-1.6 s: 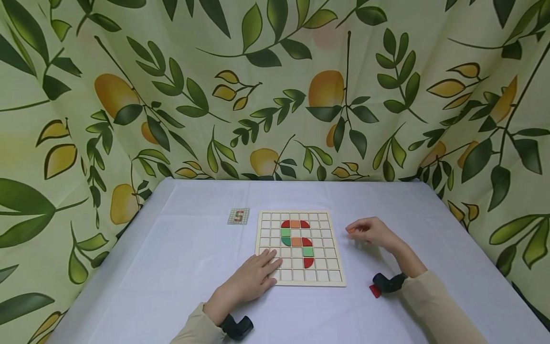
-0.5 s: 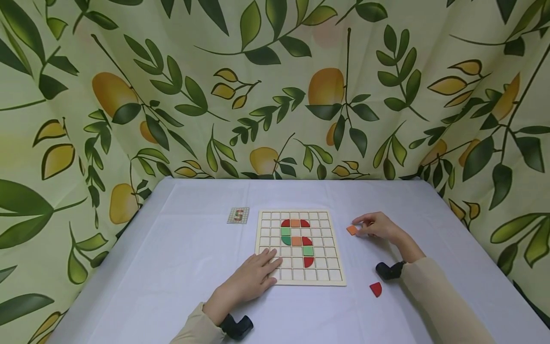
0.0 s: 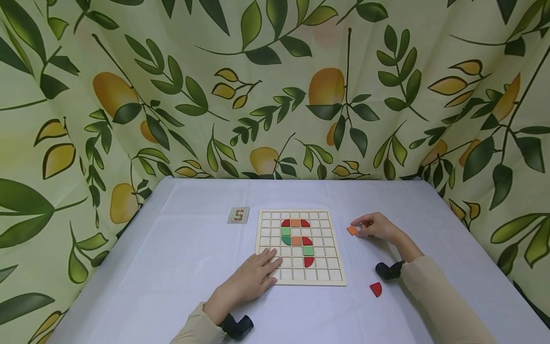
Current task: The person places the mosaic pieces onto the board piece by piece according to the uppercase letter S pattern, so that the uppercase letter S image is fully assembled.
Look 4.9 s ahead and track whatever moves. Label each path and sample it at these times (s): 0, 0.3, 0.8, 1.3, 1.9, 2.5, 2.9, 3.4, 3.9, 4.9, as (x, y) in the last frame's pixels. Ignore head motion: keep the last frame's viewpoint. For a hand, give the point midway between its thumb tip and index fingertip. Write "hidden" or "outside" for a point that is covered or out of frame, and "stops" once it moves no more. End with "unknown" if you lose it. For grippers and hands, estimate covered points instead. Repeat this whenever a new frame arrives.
orange square mosaic tile: (352, 229) (353, 229) (351, 229) (350, 230) (344, 231) (338, 234) (334, 236) (328, 239) (324, 240) (313, 243)
right hand: (359, 232) (359, 233) (358, 232) (355, 233) (350, 234) (344, 238) (339, 241) (333, 243) (328, 244) (319, 249)

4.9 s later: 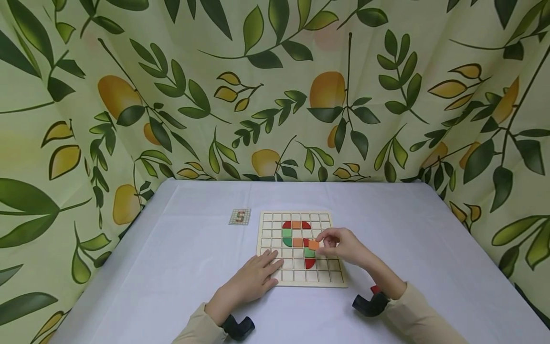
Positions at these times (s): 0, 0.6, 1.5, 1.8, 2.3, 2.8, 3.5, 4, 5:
orange square mosaic tile: (314, 245) (306, 254) (302, 263) stops
right hand: (320, 250) (310, 260) (306, 268) (305, 268) (304, 267) (304, 267) (310, 262) (322, 260) (345, 279)

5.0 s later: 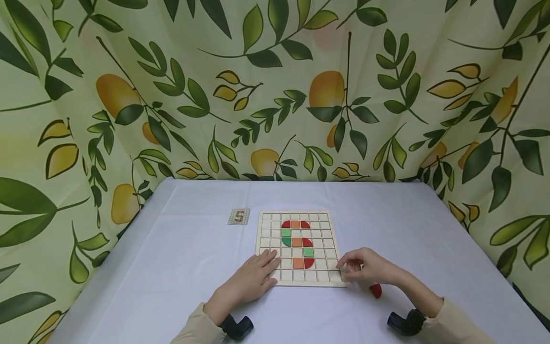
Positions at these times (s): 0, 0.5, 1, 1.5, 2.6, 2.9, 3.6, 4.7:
red quarter-circle mosaic tile: (376, 290) (376, 290) (376, 290) (375, 290) (370, 284) (368, 284) (360, 274) (341, 268)
right hand: (344, 278) (364, 283) (377, 288) (380, 294) (376, 289) (376, 289) (366, 279) (348, 273)

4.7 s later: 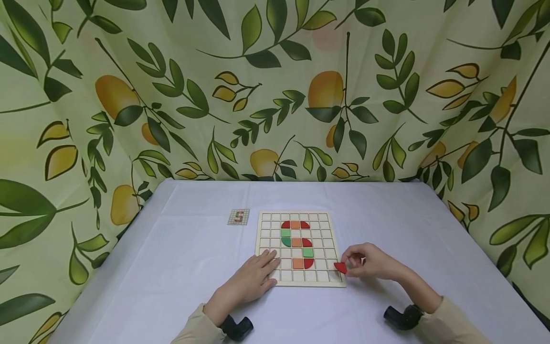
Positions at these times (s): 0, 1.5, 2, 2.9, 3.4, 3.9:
red quarter-circle mosaic tile: (340, 268) (316, 266) (309, 267) (297, 264) (293, 263) (289, 263)
right hand: (348, 273) (323, 273) (315, 274) (303, 271) (298, 269) (295, 269)

